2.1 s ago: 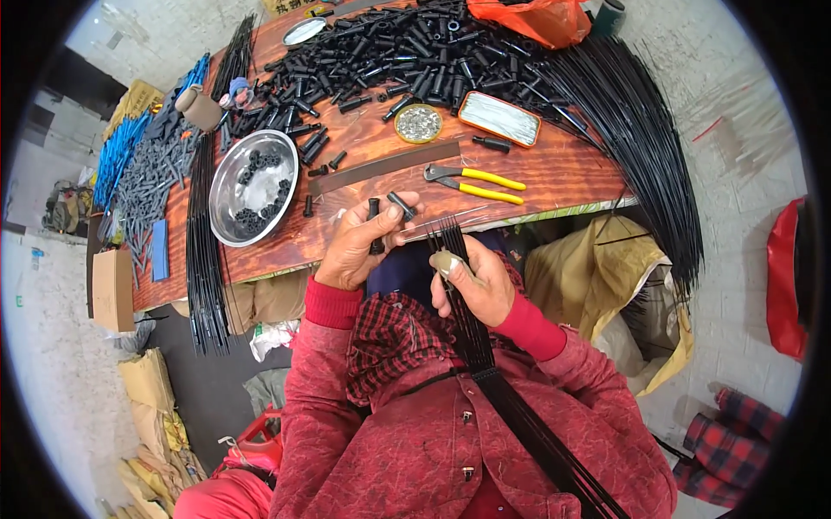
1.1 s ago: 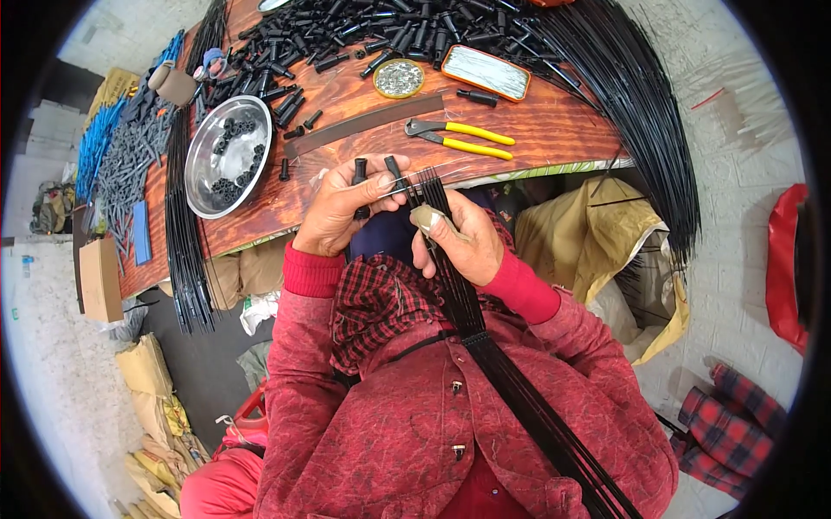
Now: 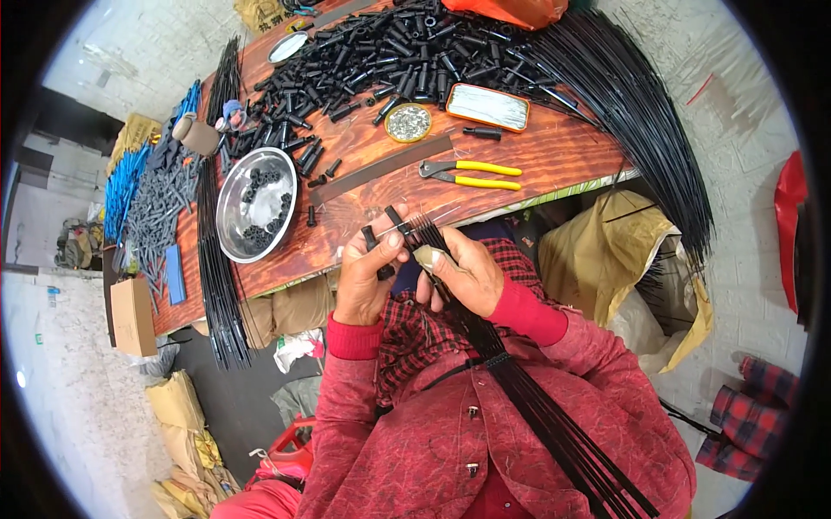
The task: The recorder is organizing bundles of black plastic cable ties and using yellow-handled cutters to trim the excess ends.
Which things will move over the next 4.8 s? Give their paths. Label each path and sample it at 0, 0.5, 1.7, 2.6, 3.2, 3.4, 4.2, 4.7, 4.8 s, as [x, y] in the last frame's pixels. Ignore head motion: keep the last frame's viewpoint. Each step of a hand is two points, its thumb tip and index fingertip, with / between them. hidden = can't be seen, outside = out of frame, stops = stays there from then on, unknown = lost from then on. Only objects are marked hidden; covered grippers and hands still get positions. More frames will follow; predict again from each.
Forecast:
right hand: [430, 251]/[420, 252] [427, 250]/[422, 255] [424, 247]/[411, 258] [428, 245]/[410, 263] [431, 246]/[413, 264] [430, 245]/[412, 260] [431, 240]/[402, 241] [435, 239]/[411, 234] [436, 239]/[411, 232]

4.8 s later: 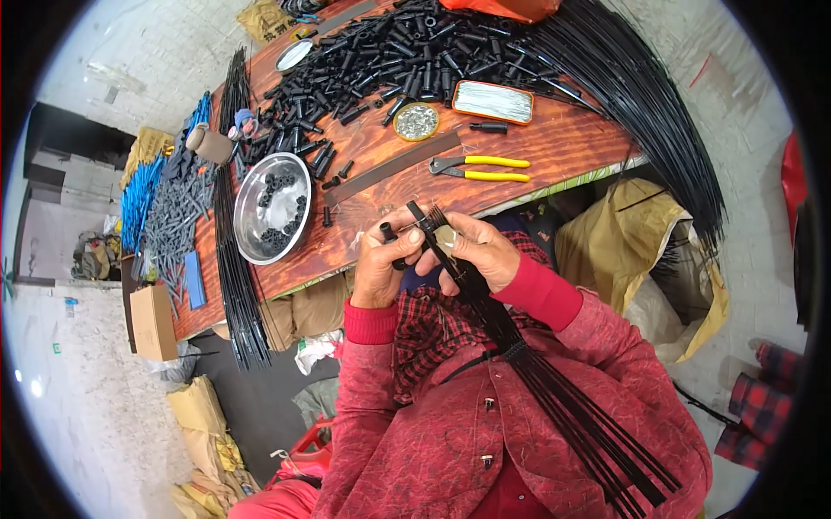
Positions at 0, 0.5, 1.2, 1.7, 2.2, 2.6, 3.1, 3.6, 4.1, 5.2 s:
short black notched hub: [419, 215] [429, 209] [429, 211] [406, 235] hidden hidden hidden hidden hidden hidden
black plastic tip cap: [392, 243] [381, 244] [381, 230] [374, 205] [385, 208] [388, 212] [389, 213] [387, 212] [380, 218] [381, 216]
left hand: [418, 232]/[422, 209] [393, 224]/[401, 205] [405, 220]/[408, 219] [361, 199]/[368, 171] [376, 205]/[378, 167] [384, 214]/[380, 173] [391, 216]/[383, 176] [387, 220]/[385, 183] [404, 247]/[387, 191] [400, 248]/[387, 200]
right hand: [447, 232]/[423, 227] [454, 224]/[431, 222] [454, 228]/[434, 225] [432, 246]/[415, 244] [431, 242]/[416, 243] [432, 242]/[414, 243] [434, 242]/[417, 242] [435, 239]/[417, 244] [429, 245]/[410, 247] [429, 246]/[408, 250]

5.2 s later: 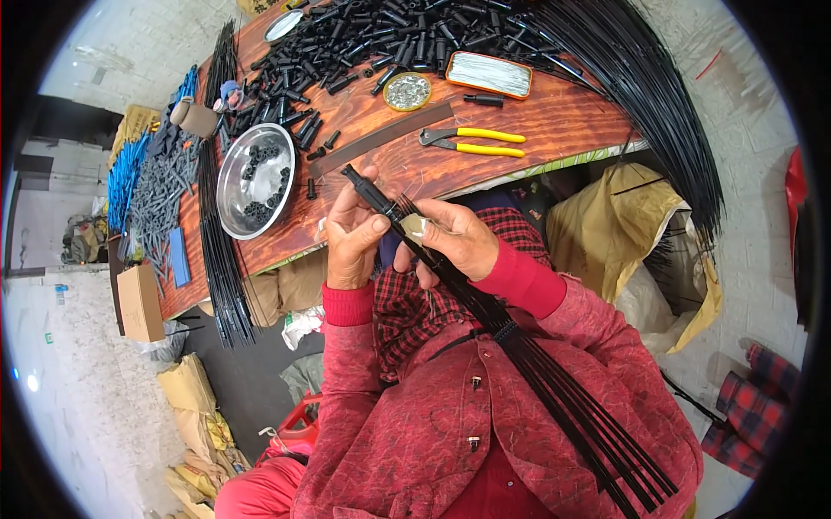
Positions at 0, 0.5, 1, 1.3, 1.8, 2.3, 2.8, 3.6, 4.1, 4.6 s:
bundle of long black plastic ribs: [504, 331] [506, 331] [505, 331] [506, 331] [506, 332] [504, 331] [465, 228] [389, 177] [451, 187] [439, 195]
black plastic tip cap: [366, 188] [362, 192] [356, 199] [360, 194] [360, 196] [375, 183] [415, 89] [353, 95] [405, 90] [392, 101]
left hand: [385, 222]/[373, 171] [377, 227]/[366, 176] [375, 230]/[360, 179] [375, 228]/[366, 176] [378, 238]/[365, 181] [393, 216]/[378, 164] [468, 286]/[410, 180] [375, 155]/[358, 137] [372, 146]/[374, 124] [366, 146]/[373, 136]
right hand: [416, 221]/[394, 224] [412, 221]/[390, 227] [410, 225]/[385, 226] [406, 230]/[389, 231] [410, 233]/[388, 231] [419, 219]/[395, 219] [437, 131]/[423, 129] [379, 137]/[366, 125] [438, 143]/[392, 128] [443, 143]/[412, 180]

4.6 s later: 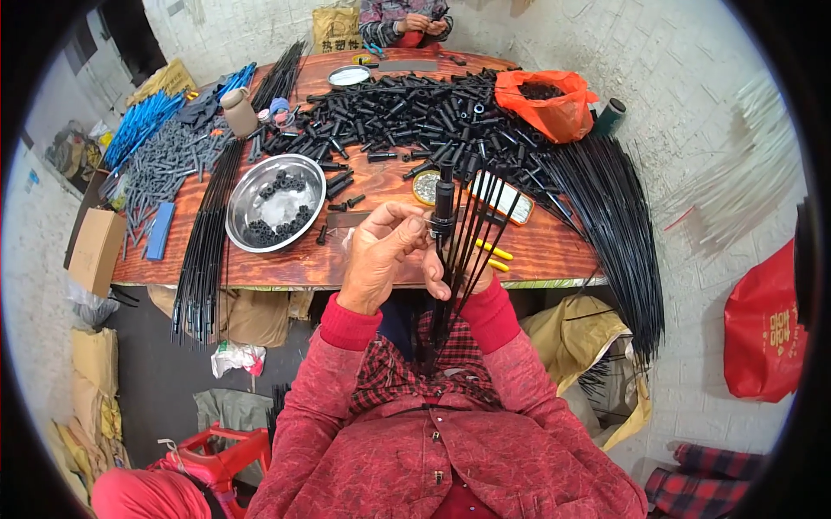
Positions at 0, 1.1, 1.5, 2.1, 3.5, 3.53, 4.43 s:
bundle of long black plastic ribs: [452, 279] [387, 257] [384, 260] [388, 260] [397, 264] stops
black plastic tip cap: [444, 195] [376, 185] [371, 192] [374, 190] [381, 181] stops
left hand: [416, 221]/[421, 215] [387, 214]/[381, 197] [375, 218]/[369, 206] [376, 215]/[372, 203] [381, 212]/[379, 198] stops
right hand: [471, 240]/[433, 261] [386, 234]/[394, 208] [382, 240]/[393, 208] [401, 244]/[405, 232] [408, 236]/[412, 234] stops

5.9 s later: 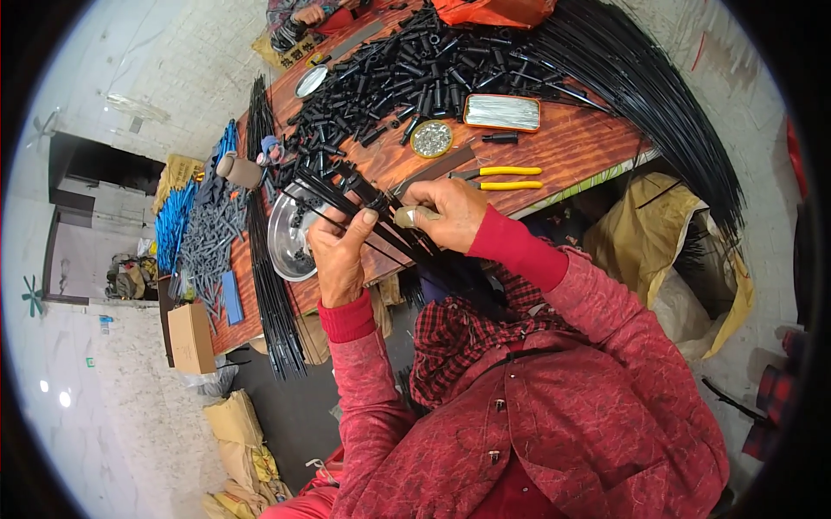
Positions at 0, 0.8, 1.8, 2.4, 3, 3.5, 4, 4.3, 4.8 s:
left hand: [373, 211]/[366, 194] [369, 211]/[357, 194] [369, 206]/[360, 187] [377, 216]/[366, 192] [380, 210]/[368, 187] [381, 211]/[367, 183] [380, 211]/[366, 181] [393, 207]/[383, 180] [388, 206]/[377, 182]

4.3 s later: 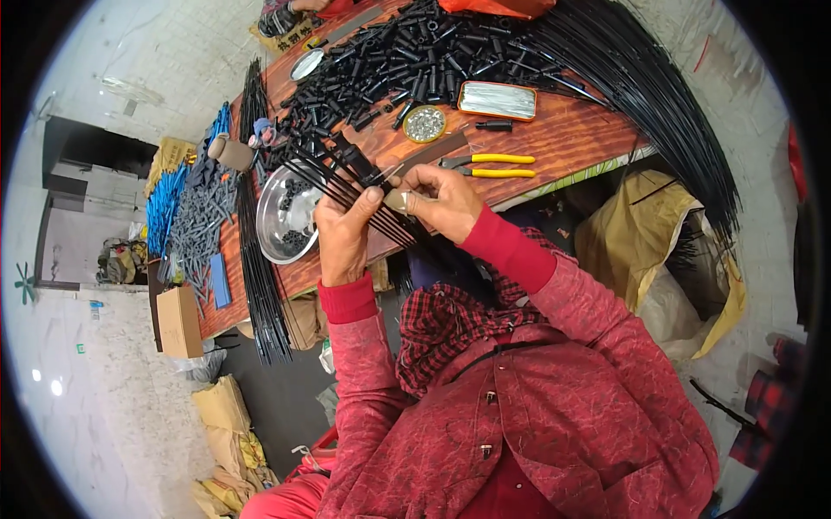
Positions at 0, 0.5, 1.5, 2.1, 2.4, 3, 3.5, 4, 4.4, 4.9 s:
black plastic tip cap: [356, 160] [354, 161] [355, 165] [352, 173] [356, 173] [346, 183] [350, 174] [357, 179] [361, 174] [363, 165]
left hand: [381, 189]/[372, 161] [376, 188]/[366, 164] [381, 192]/[369, 167] [380, 202]/[368, 173] [386, 207]/[372, 174] [370, 212]/[365, 172] [376, 207]/[367, 168] [378, 217]/[371, 172] [385, 210]/[376, 176] [392, 195]/[381, 167]
right hand: [396, 198]/[401, 195] [399, 197]/[401, 192] [407, 205]/[407, 194] [407, 205]/[413, 191] [404, 209]/[411, 199] [399, 210]/[402, 212] [399, 193]/[396, 203] [394, 203]/[387, 204] [401, 211]/[397, 210] [416, 213]/[411, 189]

